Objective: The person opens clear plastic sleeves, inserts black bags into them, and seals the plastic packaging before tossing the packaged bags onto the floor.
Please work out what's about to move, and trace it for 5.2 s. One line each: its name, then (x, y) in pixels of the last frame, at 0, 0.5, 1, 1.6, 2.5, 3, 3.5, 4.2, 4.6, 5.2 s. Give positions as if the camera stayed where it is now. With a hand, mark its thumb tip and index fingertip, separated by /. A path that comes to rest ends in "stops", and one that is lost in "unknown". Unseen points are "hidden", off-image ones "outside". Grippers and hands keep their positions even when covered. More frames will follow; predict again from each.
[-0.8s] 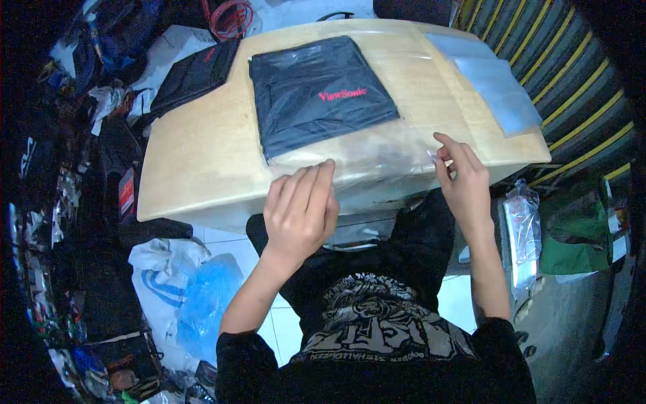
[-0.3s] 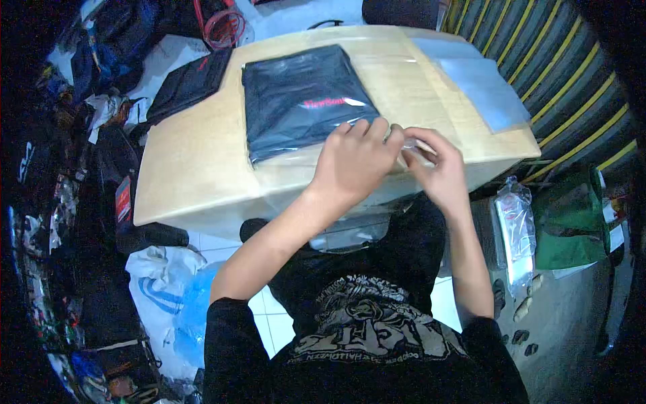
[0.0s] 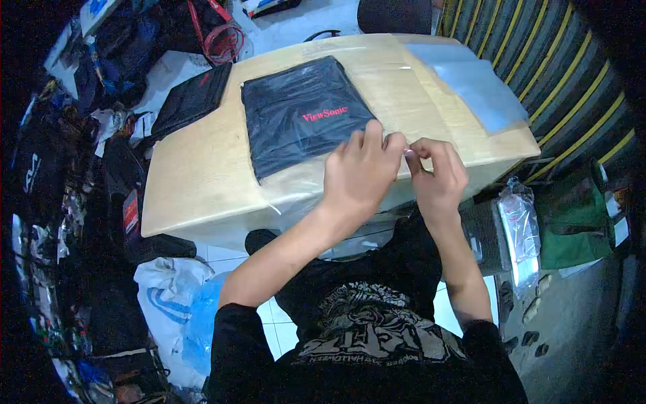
black ViewSonic bag in clear plastic sleeve: (306, 123) (311, 126) (319, 124) (324, 123) (308, 125) (298, 119) (302, 119) (300, 164) (300, 164) (294, 163)
left hand: (382, 153)/(387, 147) (391, 118)/(373, 111) (334, 99)/(319, 84) (334, 101)/(320, 86) (274, 82)/(261, 79) (269, 125)/(256, 109) (247, 167)/(236, 160) (265, 241)/(271, 243) (265, 241)/(279, 242) (249, 230)/(269, 232)
right hand: (409, 150)/(417, 143) (424, 160)/(438, 163) (406, 191)/(429, 162) (430, 184)/(438, 186) (297, 74)/(308, 57) (336, 102)/(337, 79) (374, 115)/(374, 107) (388, 196)/(388, 203) (392, 194)/(385, 200) (384, 188)/(375, 197)

